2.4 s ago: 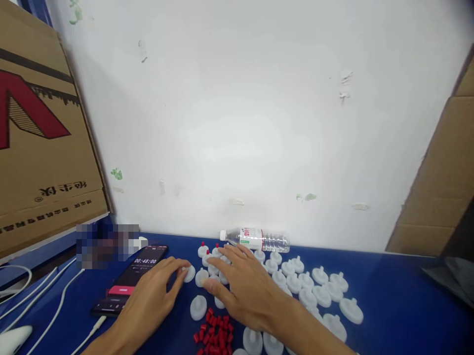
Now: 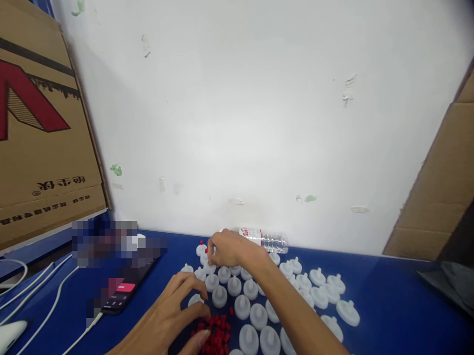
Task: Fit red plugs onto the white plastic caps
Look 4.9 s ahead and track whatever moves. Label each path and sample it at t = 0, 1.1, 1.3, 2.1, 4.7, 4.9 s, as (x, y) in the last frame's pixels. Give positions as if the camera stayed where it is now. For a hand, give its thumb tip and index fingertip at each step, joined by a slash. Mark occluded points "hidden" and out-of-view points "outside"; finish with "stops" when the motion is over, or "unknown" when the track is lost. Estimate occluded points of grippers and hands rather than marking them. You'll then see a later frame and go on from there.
white plastic cap: hidden (219, 243) (213, 282) (190, 284) hidden hidden
left hand: (204, 328)/(210, 323) (178, 276)/(182, 298) (190, 283)/(183, 302) (183, 274)/(179, 296) (188, 284)/(197, 271) (189, 275)/(189, 263)
right hand: (216, 261)/(212, 263) (220, 239)/(211, 228) (212, 283)/(196, 240) (183, 322)/(173, 281) (196, 262)/(205, 249) (200, 286)/(198, 263)

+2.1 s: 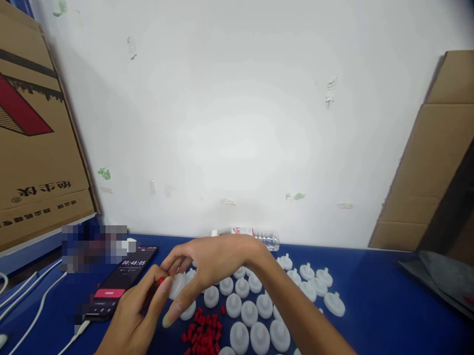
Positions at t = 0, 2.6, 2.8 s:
left hand: (172, 277)/(169, 299) (178, 287)/(187, 273) (178, 278)/(179, 266)
right hand: (169, 324)/(161, 284) (186, 264)/(195, 251) (189, 288)/(188, 265)

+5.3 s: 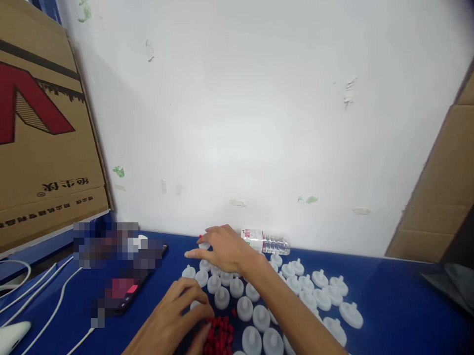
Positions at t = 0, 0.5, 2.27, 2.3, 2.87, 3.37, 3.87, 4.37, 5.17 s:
white plastic cap: (204, 246) (201, 288) (210, 219) (204, 230) (205, 252) stops
right hand: (186, 254)/(197, 248) (208, 313)/(202, 282) (199, 233)/(201, 216) (195, 236)/(199, 222) (199, 247)/(205, 242) (215, 245)/(215, 255) (274, 213)/(270, 215) (338, 253)/(315, 254) (319, 260)/(300, 262)

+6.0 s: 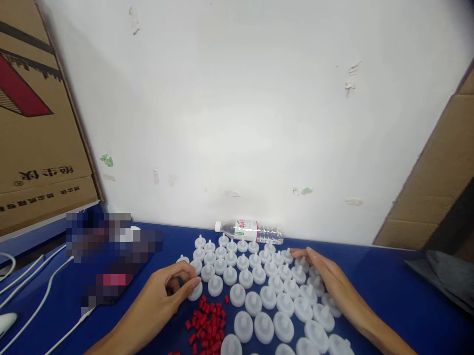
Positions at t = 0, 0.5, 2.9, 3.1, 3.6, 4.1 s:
left hand: (203, 275)/(197, 287) (201, 275)/(196, 292) (206, 344)/(225, 337) (204, 342)/(225, 340) (202, 351)/(231, 349) (207, 350)/(229, 349)
right hand: (309, 250)/(291, 253) (306, 250)/(289, 252) outside/(260, 353) outside/(257, 350) (263, 354)/(248, 332) (258, 342)/(240, 327)

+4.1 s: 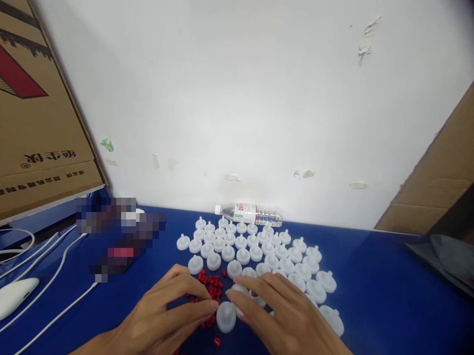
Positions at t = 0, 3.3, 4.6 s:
left hand: (200, 312)/(220, 312) outside/(226, 314) (205, 325)/(223, 333)

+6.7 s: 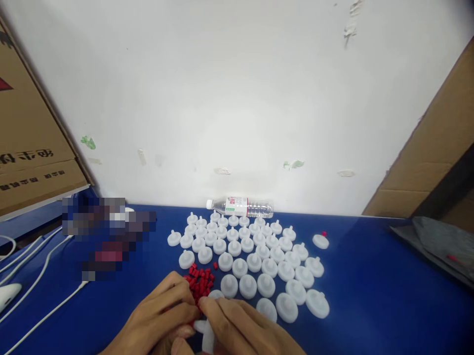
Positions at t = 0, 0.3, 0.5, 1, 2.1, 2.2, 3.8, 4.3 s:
white plastic cap: hidden (207, 330) (211, 323) (332, 216) (336, 259) stops
small red plug: hidden hidden hidden (317, 215) hidden hidden (338, 254) (338, 254)
left hand: (187, 320)/(198, 338) (189, 318)/(198, 336) (190, 315)/(197, 330) (183, 322)/(193, 332) (192, 309)/(208, 305) (190, 307)/(203, 310) (197, 326)/(204, 319) (200, 341)/(201, 335)

